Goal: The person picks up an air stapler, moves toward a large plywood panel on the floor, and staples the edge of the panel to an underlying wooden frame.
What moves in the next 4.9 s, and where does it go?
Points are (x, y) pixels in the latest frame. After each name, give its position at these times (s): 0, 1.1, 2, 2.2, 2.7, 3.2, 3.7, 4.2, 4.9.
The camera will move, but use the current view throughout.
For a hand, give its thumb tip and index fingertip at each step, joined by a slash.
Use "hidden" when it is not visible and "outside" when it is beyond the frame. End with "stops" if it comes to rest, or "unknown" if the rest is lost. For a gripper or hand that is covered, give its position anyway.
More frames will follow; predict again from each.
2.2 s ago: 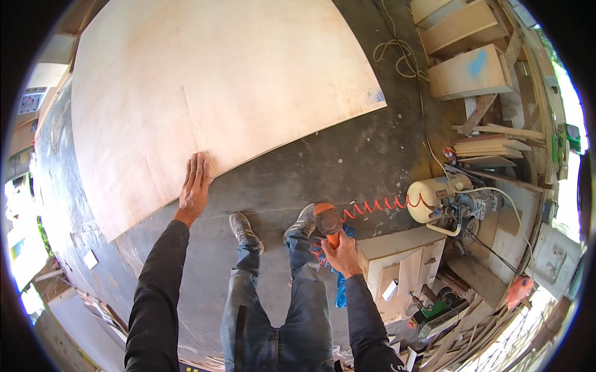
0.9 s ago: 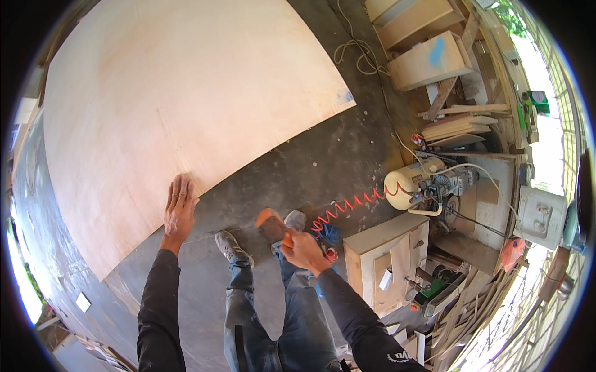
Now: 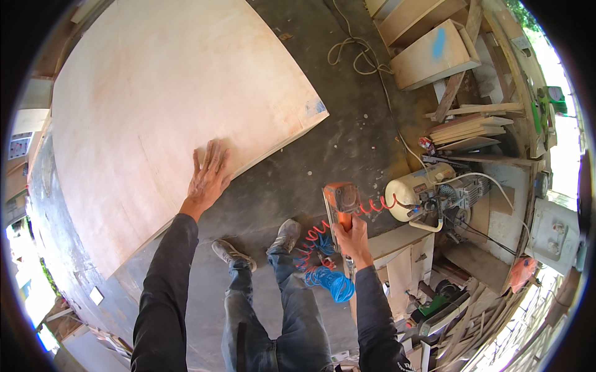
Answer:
orange air stapler: (342, 206) (330, 131) (327, 137) (327, 137) (302, 153) (285, 158) (283, 161) (291, 195) (265, 206)
blue coiled air hose: (332, 282) (341, 244) (334, 245) (334, 244) (320, 254) (308, 258) (308, 260) (301, 276) (275, 292)
red coiled air hose: (317, 237) (312, 224) (307, 225) (306, 226) (293, 236) (285, 241) (283, 243) (341, 213) (325, 220)
left hand: (229, 175)/(228, 149) (233, 178)/(229, 151) (235, 177)/(229, 150) (235, 178)/(230, 150) (235, 177)/(230, 151) (237, 177)/(232, 150) (238, 176)/(233, 149) (237, 178)/(230, 152) (185, 215)/(168, 195)
right hand: (337, 223)/(341, 222) (328, 145)/(329, 148) (323, 156)/(322, 154) (323, 156)/(321, 154) (298, 175)/(299, 172) (284, 180)/(285, 178) (282, 182)/(278, 173) (284, 214)/(286, 211) (258, 222)/(262, 219)

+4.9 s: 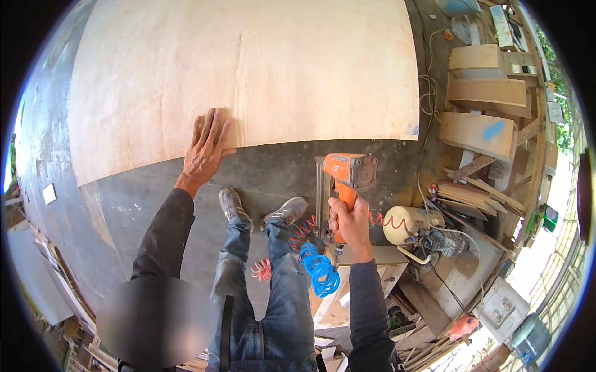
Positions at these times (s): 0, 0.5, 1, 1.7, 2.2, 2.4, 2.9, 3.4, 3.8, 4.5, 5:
orange air stapler: (346, 186) (352, 162) (351, 164) (308, 165) (300, 164) (298, 164) (298, 168) (278, 206) (260, 208) (272, 209) (281, 202)
blue coiled air hose: (319, 271) (310, 263) (311, 262) (293, 264) (286, 264) (285, 265) (278, 267) (269, 286) (262, 286) (274, 286) (262, 282)
red coiled air hose: (384, 220) (382, 221) (382, 220) (360, 218) (354, 218) (352, 218) (343, 221) (316, 218) (305, 221) (318, 222) (321, 219)
left hand: (230, 150)/(229, 118) (233, 149)/(228, 118) (233, 149)/(228, 118) (237, 148)/(230, 117) (239, 148)/(232, 118) (239, 148)/(232, 117) (240, 148)/(234, 118) (101, 155)/(91, 156) (91, 165)/(79, 172) (156, 162)/(148, 134) (177, 160)/(180, 133)
right hand: (333, 198)/(333, 196) (338, 175)/(339, 174) (337, 176)/(337, 174) (295, 181)/(296, 178) (287, 179)/(290, 178) (285, 180)/(287, 179) (285, 183)/(286, 182) (271, 222)/(273, 219) (252, 224)/(256, 223) (263, 228)/(269, 226) (268, 219)/(270, 210)

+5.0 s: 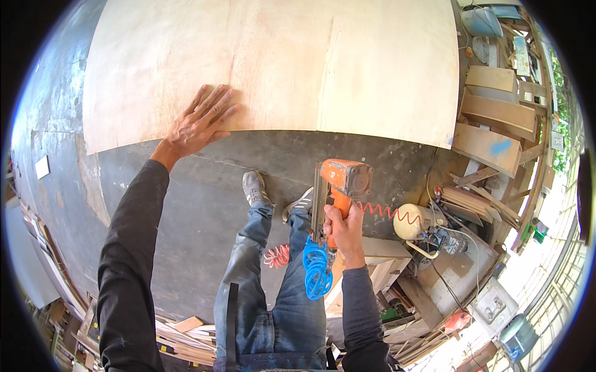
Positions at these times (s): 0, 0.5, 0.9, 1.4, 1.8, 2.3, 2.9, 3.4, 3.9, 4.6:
orange air stapler: (342, 191) (354, 187) (359, 173) (340, 158) (338, 156) (335, 157) (317, 201) (295, 210) (227, 200) (294, 155)
blue coiled air hose: (317, 270) (319, 263) (318, 258) (313, 257) (312, 257) (309, 258) (307, 276) (277, 285) (212, 277) (239, 258)
red coiled air hose: (380, 210) (387, 210) (391, 211) (383, 208) (382, 208) (380, 209) (368, 212) (344, 217) (291, 224) (331, 225)
right hand: (328, 207)/(328, 197) (339, 201)/(340, 196) (342, 188)/(342, 182) (325, 174)/(326, 166) (323, 173)/(323, 166) (320, 173)/(320, 167) (307, 221)/(308, 219) (283, 226)/(284, 222) (216, 217)/(220, 216) (277, 168)/(280, 169)

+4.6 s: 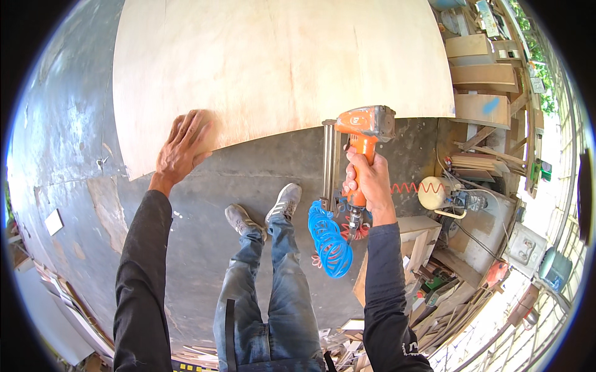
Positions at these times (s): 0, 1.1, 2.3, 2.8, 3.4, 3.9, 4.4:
orange air stapler: (360, 140) (356, 141) (312, 148) (307, 147) (299, 148) (305, 167) (299, 209)
blue coiled air hose: (330, 242) (335, 240) (313, 250) (310, 250) (305, 252) (302, 261) (309, 285)
red coiled air hose: (402, 188) (400, 182) (374, 188) (370, 188) (366, 189) (364, 193) (352, 199)
right hand: (349, 154)/(349, 155) (345, 156)/(344, 156) (301, 167)/(302, 168) (296, 166)/(298, 168) (288, 168)/(291, 168) (293, 188)/(296, 190) (294, 229)/(294, 222)

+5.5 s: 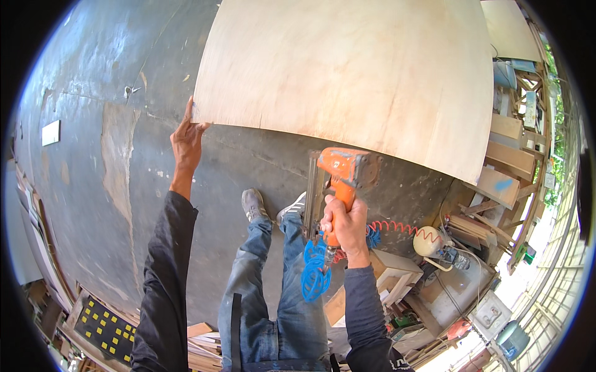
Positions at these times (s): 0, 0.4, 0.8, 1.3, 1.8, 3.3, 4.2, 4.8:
orange air stapler: (344, 181) (347, 162) (345, 161) (344, 162) (340, 161) (287, 147) (262, 140) (256, 138)
blue coiled air hose: (315, 271) (319, 261) (318, 261) (316, 260) (312, 259) (283, 257) (265, 253) (261, 253)
red coiled air hose: (389, 226) (394, 225) (393, 224) (394, 226) (388, 227) (364, 224) (350, 223) (346, 224)
left hand: (206, 120)/(191, 99) (203, 124)/(190, 101) (207, 123)/(191, 101) (208, 123)/(192, 102) (211, 123)/(195, 101) (220, 126)/(203, 101) stops
right hand: (328, 197)/(328, 201) (333, 176)/(332, 177) (331, 175)/(330, 176) (330, 176)/(328, 176) (326, 175)/(324, 176) (273, 166)/(277, 169) (246, 160)/(252, 162) (241, 158)/(247, 162)

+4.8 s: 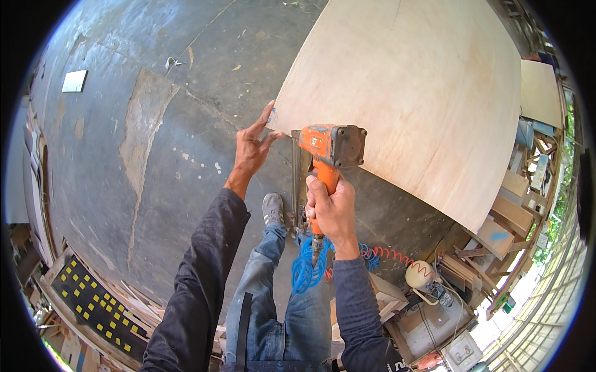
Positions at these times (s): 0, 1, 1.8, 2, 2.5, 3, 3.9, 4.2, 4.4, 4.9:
orange air stapler: (328, 162) (315, 148) (308, 146) (308, 146) (317, 151) (353, 207) (312, 236) (247, 199) (230, 188) (220, 139)
blue coiled air hose: (310, 266) (308, 260) (306, 259) (306, 259) (309, 262) (335, 274) (365, 282) (320, 283) (312, 286) (294, 255)
red coiled air hose: (389, 254) (379, 261) (378, 260) (378, 260) (383, 264) (394, 265) (389, 287) (361, 299) (356, 297) (364, 290)
left hand: (283, 135)/(272, 103) (281, 134)/(270, 110) (280, 134)/(266, 110) (282, 134)/(261, 110) (288, 133)/(248, 110) (245, 194)/(225, 182) (190, 210)/(188, 218) (105, 199)/(104, 206) (83, 149)/(87, 154) (104, 54)/(110, 54)
right hand: (311, 177)/(312, 180) (299, 166)/(301, 169) (293, 165)/(294, 165) (293, 164)/(294, 166) (302, 168)/(304, 170) (338, 227)/(343, 233) (304, 255)/(314, 247) (241, 223)/(256, 222) (218, 203)/(236, 205) (203, 161)/(216, 164)

